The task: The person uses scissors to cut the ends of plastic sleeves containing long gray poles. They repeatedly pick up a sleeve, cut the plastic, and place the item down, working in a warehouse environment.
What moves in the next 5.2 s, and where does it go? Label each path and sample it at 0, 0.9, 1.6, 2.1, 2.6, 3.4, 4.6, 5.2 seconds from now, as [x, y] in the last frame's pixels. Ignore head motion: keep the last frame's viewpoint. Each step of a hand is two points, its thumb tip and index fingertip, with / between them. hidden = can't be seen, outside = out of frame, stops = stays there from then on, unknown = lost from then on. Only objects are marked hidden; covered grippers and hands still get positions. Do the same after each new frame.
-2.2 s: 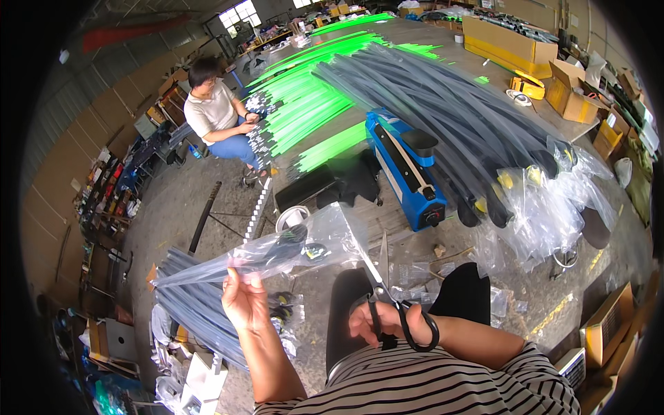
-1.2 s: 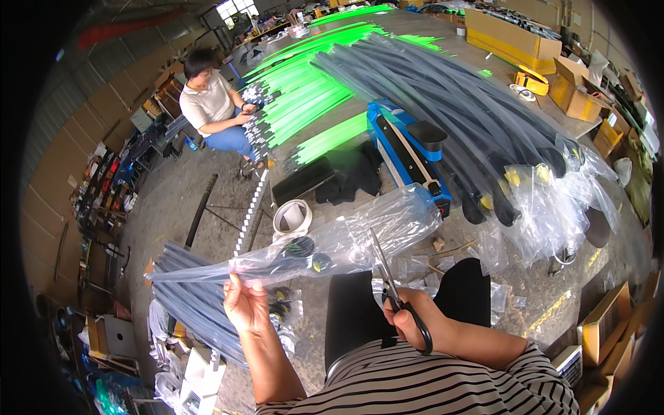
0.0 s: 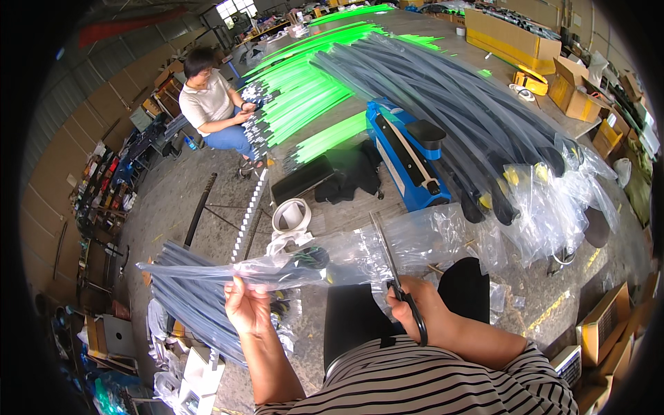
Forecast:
black-handled scissors: [397, 283] [452, 278] [449, 294] [460, 298] [508, 296] [507, 282] [498, 276] [491, 270]
gray pole in plastic sleeve: [245, 273] [226, 259] hidden hidden hidden hidden hidden hidden
gray pole in plastic sleeve: hidden hidden hidden [466, 97] [533, 88] [384, 187] [366, 204] [338, 208]
left hand: [233, 281]/[233, 278] [243, 259]/[243, 264] [229, 119]/[232, 112] [494, 118]/[482, 123] [540, 96]/[540, 106] [391, 185]/[398, 187] [371, 208]/[375, 200] [347, 214]/[351, 211]
right hand: [385, 309]/[397, 307] [461, 283]/[456, 303] [457, 288]/[448, 313] [466, 298]/[456, 321] [507, 324]/[493, 308] [490, 308]/[490, 288] [475, 298]/[487, 297] [468, 292]/[478, 294]

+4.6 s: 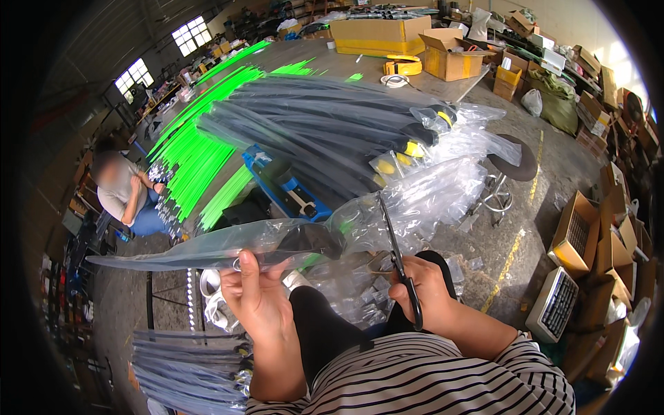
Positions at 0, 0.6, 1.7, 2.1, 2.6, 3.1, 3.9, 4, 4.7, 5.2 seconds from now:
black-handled scissors: [399, 265] [388, 263] [382, 302] [391, 295] [396, 295] [402, 304] [462, 232] [486, 206] [374, 301] [364, 289]
gray pole in plastic sleeve: [237, 254] [219, 266] [183, 337] hidden hidden hidden hidden hidden hidden hidden
gray pole in plastic sleeve: hidden hidden hidden hidden [301, 157] [345, 134] [212, 254] [205, 257] [192, 262] [201, 270]
left hand: [243, 256]/[245, 248] [228, 268]/[232, 263] [194, 336]/[187, 335] [308, 188]/[305, 180] [344, 160]/[317, 158] [377, 144]/[372, 134] [202, 248]/[189, 230] [197, 250]/[185, 236] [199, 260]/[186, 243] [210, 266]/[193, 254]
right hand: [381, 294]/[401, 286] [369, 292]/[389, 288] [384, 296]/[400, 316] [396, 291]/[405, 315] [400, 295]/[409, 316] [398, 321]/[414, 324] [413, 275]/[451, 249] [430, 247]/[468, 234] [379, 327]/[372, 313] [375, 317]/[351, 305]

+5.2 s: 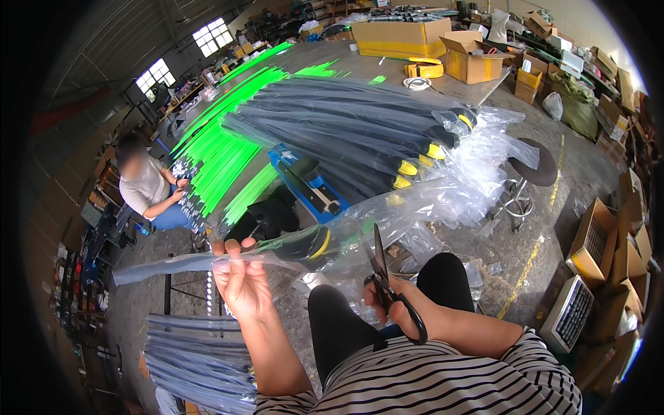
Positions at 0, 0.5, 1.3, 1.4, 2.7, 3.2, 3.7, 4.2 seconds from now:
black-handled scissors: [385, 284] [389, 281] [394, 274] [394, 274] [403, 283] [401, 282] [414, 292] [413, 289]
gray pole in plastic sleeve: hidden hidden hidden hidden hidden hidden [385, 100] [368, 78]
left hand: [236, 257]/[220, 245] [237, 262]/[219, 248] [246, 269]/[227, 253] [246, 269]/[227, 253] [194, 319]/[195, 322] [373, 113]/[366, 107] [403, 118]/[412, 103] [386, 94]/[387, 82]
right hand: [393, 312]/[371, 300] [379, 306]/[384, 302] [377, 301]/[392, 292] [377, 299]/[392, 292] [407, 275]/[403, 300] [404, 277]/[401, 299] [410, 280]/[408, 301] [408, 281]/[413, 305]

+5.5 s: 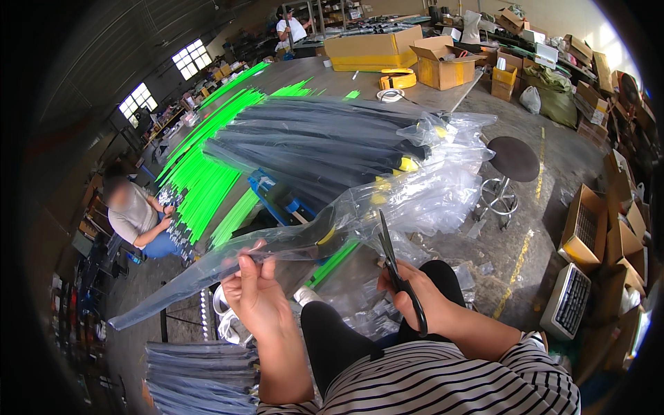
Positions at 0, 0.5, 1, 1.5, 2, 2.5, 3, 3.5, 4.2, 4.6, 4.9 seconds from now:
black-handled scissors: [395, 273] [383, 278] [383, 277] [380, 272] [388, 271] [400, 289] [393, 296] [397, 296] [406, 298] [415, 311] [412, 269]
gray pole in plastic sleeve: [237, 260] [230, 276] [229, 278] [230, 284] [186, 310] [203, 362] hidden hidden hidden hidden hidden
gray pole in plastic sleeve: hidden hidden hidden hidden hidden hidden hidden hidden [321, 141] [301, 143] [220, 236]
left hand: [241, 262]/[240, 247] [234, 277]/[233, 269] [232, 285]/[230, 272] [236, 289]/[225, 281] [208, 305]/[202, 301] [222, 360]/[222, 365] [160, 319]/[159, 318] [361, 130]/[353, 131] [340, 130]/[341, 131] [318, 134]/[316, 133] [230, 213]/[220, 209]
right hand: [385, 300]/[386, 287] [369, 304]/[385, 295] [370, 307]/[389, 299] [365, 299]/[384, 298] [383, 292]/[389, 297] [408, 281]/[406, 307] [398, 285]/[402, 310] [400, 287]/[404, 309] [406, 288]/[412, 310] [414, 321]/[417, 323] [407, 304]/[405, 279]

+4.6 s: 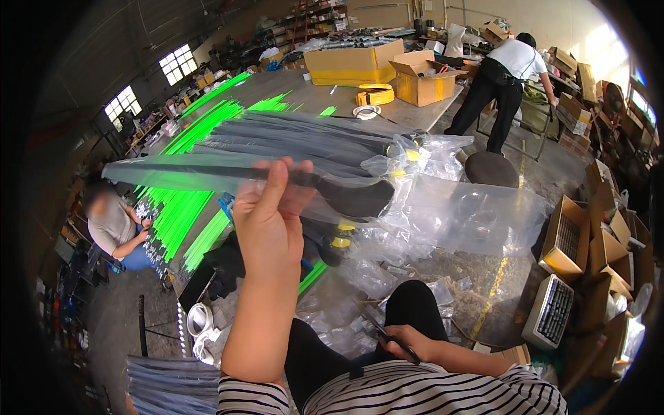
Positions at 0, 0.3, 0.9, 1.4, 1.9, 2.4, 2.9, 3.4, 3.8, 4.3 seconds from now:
black-handled scissors: [386, 335] [379, 300] [336, 314] [337, 311] [334, 311] [335, 311] [341, 318] [362, 320] [372, 317] [368, 316]
gray pole in plastic sleeve: [259, 176] [182, 269] [164, 327] [171, 329] [174, 333] [175, 337] [146, 351] [188, 382] hidden hidden
left hand: [276, 167]/[275, 164] [190, 248]/[183, 241] [177, 313]/[165, 304] [178, 316]/[166, 309] [182, 323]/[169, 316] [186, 325]/[173, 319] [158, 340]/[151, 332] [206, 381]/[205, 386] [214, 384]/[210, 392] [239, 218]/[238, 205]
right hand: [385, 346]/[389, 347] [373, 336]/[372, 309] [322, 342]/[335, 320] [324, 340]/[350, 329] [320, 341]/[343, 325] [318, 338]/[347, 330] [342, 345]/[349, 330] [368, 310]/[372, 334] stops

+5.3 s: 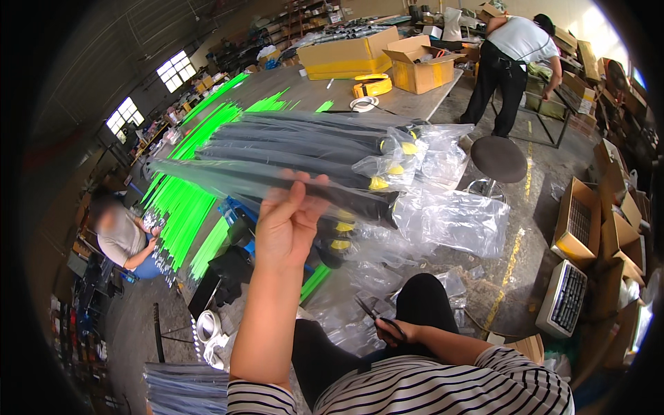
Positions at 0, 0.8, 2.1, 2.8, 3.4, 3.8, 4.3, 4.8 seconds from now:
black-handled scissors: [378, 320] [334, 331] [336, 330] [380, 342] [374, 319] [378, 313] [385, 314] [383, 314]
gray pole in plastic sleeve: [285, 187] [186, 334] [194, 342] [164, 365] hidden hidden hidden hidden
left hand: [294, 188]/[294, 174] [197, 330]/[180, 321] [208, 346]/[188, 331] [183, 362]/[187, 362] [195, 382]/[192, 385] [283, 235]/[280, 223] [309, 194]/[307, 202] [307, 191]/[314, 192]
right hand: [380, 322]/[386, 340] [331, 357]/[334, 342] [326, 358]/[350, 342] [385, 348]/[383, 348] [378, 309]/[386, 331] [380, 306]/[384, 328] stops

